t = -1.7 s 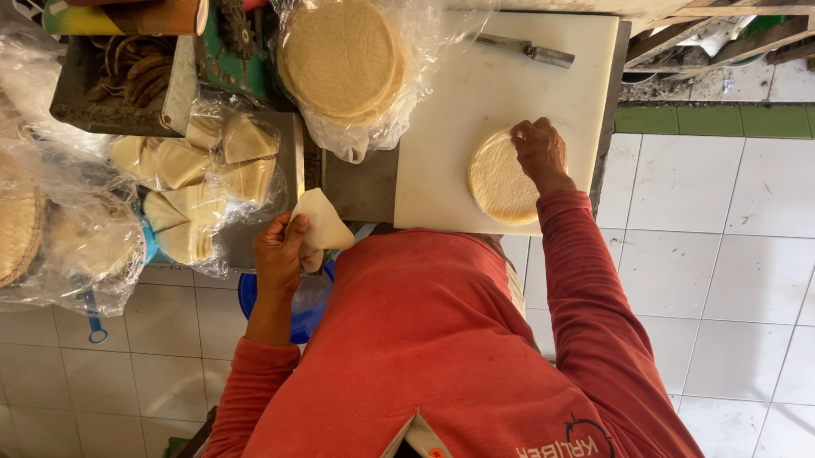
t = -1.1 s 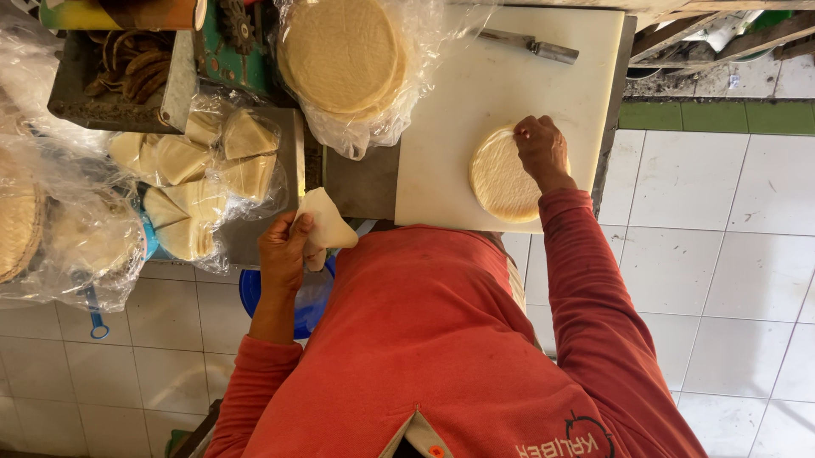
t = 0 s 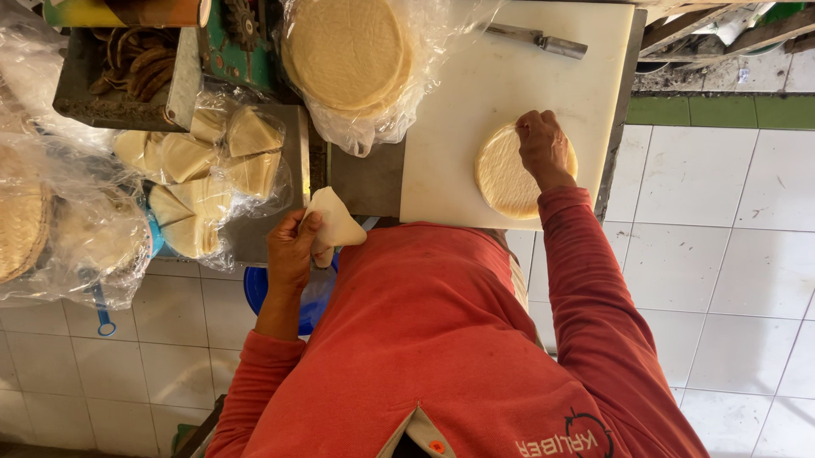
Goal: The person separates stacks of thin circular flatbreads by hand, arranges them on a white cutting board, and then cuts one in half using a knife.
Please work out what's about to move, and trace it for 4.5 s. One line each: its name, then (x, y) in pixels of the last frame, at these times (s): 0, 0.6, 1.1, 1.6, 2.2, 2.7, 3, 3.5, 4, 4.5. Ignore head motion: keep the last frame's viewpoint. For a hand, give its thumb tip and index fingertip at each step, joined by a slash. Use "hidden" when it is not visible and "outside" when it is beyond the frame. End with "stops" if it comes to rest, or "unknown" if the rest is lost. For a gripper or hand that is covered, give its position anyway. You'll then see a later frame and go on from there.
single thin translucent flatbread: (332, 223) (350, 212) (444, 204) (461, 211) (515, 183) (521, 174) (525, 169) (519, 165) stops
left hand: (316, 215)/(319, 211) (348, 204)/(351, 200) (427, 216)/(427, 183) (446, 218)/(451, 206) (498, 159)/(488, 141) (489, 156)/(480, 137) (484, 168)/(478, 135) (478, 169)/(473, 136) (477, 172)/(470, 143) (489, 207)/(488, 165)
right hand: (521, 127)/(522, 126) (499, 136)/(494, 142) (458, 190)/(439, 176) (483, 221)/(476, 202) (552, 165)/(553, 161) (561, 159)/(564, 158) (549, 180)/(576, 149) (550, 186)/(576, 157) (551, 189)/(576, 161) (503, 205)/(520, 171)

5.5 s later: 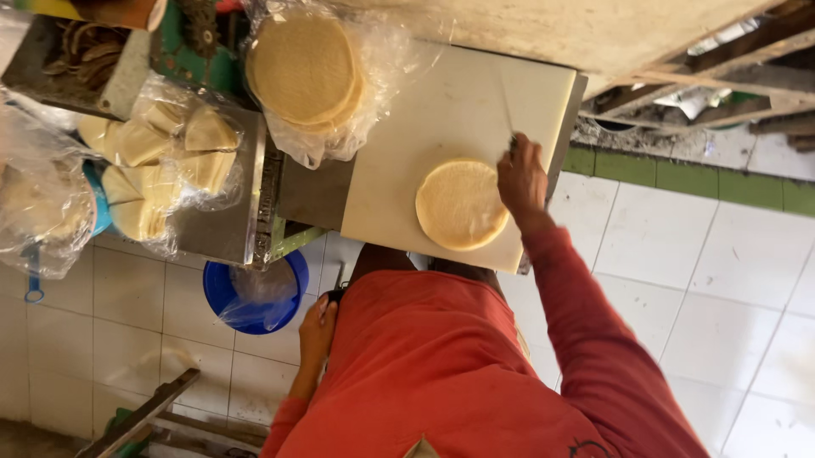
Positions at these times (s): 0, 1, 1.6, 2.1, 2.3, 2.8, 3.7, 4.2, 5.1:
kitchen knife with dark handle: (511, 125) (512, 278) (488, 247) (470, 198) (472, 199) (474, 195) (478, 182) stops
left hand: (332, 303)/(326, 295) (430, 250)/(450, 225) (437, 218)/(456, 198) (444, 197)/(469, 166) (447, 193)/(473, 163) (450, 183)/(479, 157) (469, 205)/(490, 170) (470, 202)/(491, 173) (467, 201)/(490, 177)
right hand: (507, 157)/(515, 138) (492, 286)/(496, 285) (470, 264)/(488, 252) (453, 224)/(475, 202) (454, 223)/(476, 200) (456, 216)/(476, 203) (455, 213)/(469, 211) stops

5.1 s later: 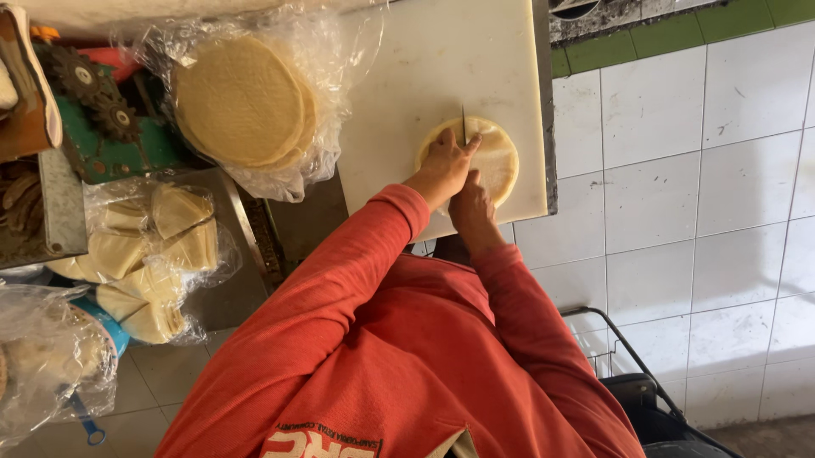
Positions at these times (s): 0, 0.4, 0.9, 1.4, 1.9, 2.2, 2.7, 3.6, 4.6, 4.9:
kitchen knife with dark handle: (465, 137) (464, 154) (466, 180) (466, 190) (466, 197) (465, 202) (466, 213) (465, 200) (462, 173) (464, 205)
left hand: (463, 172)/(477, 136) (456, 172)/(476, 137) (454, 166)/(477, 133) (452, 170)/(475, 134) (451, 167)/(477, 133) (452, 168)/(477, 133) (447, 169)/(476, 132) stops
right hand: (457, 188)/(468, 181) (461, 203)/(471, 195) (464, 216)/(473, 212) (466, 230)/(475, 226) (465, 237)/(475, 235) (466, 240)/(476, 241) (467, 259)/(479, 256) (465, 236)/(477, 233) (462, 208)/(472, 207) (464, 247)/(474, 248)

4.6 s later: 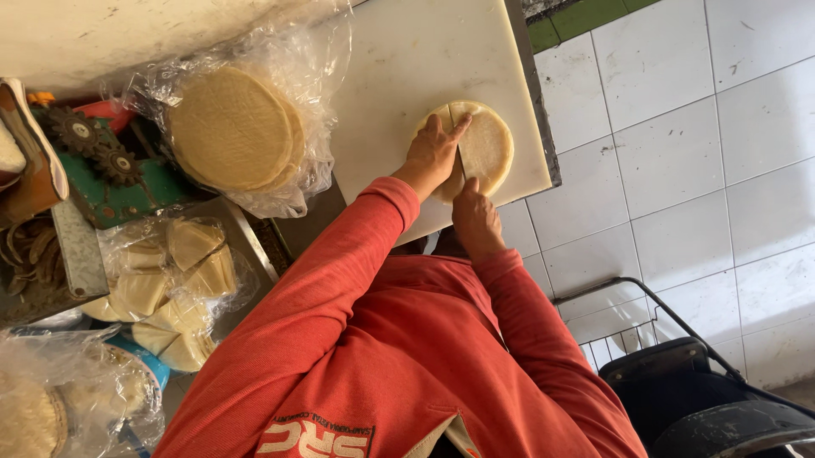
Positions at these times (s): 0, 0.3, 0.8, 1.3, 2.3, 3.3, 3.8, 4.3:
kitchen knife with dark handle: (461, 163) (467, 194) (516, 257) (502, 87) (484, 61) stops
half-round stack of flatbreads: hidden hidden (444, 163) (441, 159) (413, 175) (428, 225) (487, 220) (460, 190)
left hand: (441, 157)/(467, 117) (439, 161)/(466, 114) (440, 163)/(442, 119) (427, 148)/(410, 141) (406, 171)/(398, 164) (408, 241)/(400, 220) (458, 239)/(457, 231) (463, 226)/(471, 228)
right hand: (462, 195)/(472, 193) (469, 234)/(480, 234) (510, 288)/(520, 285) (511, 124)/(517, 98) (442, 186)/(454, 162) (458, 204)/(446, 193) (484, 189)/(488, 172) (437, 163)/(443, 145)

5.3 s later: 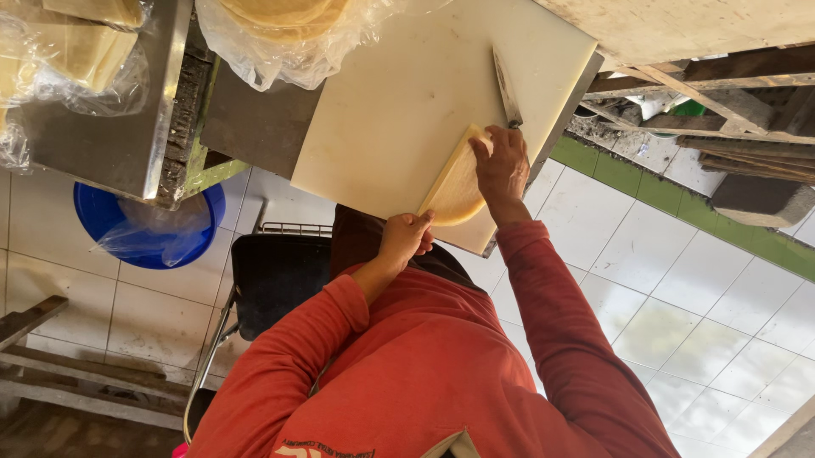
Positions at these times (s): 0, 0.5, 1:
half-round stack of flatbreads: (458, 181) (476, 181) (475, 177)
left hand: (431, 212)/(426, 228) (450, 218)/(429, 211) (453, 213)/(435, 207)
right hand: (476, 140)/(490, 131) (486, 191)/(507, 179) (485, 187)/(504, 180)

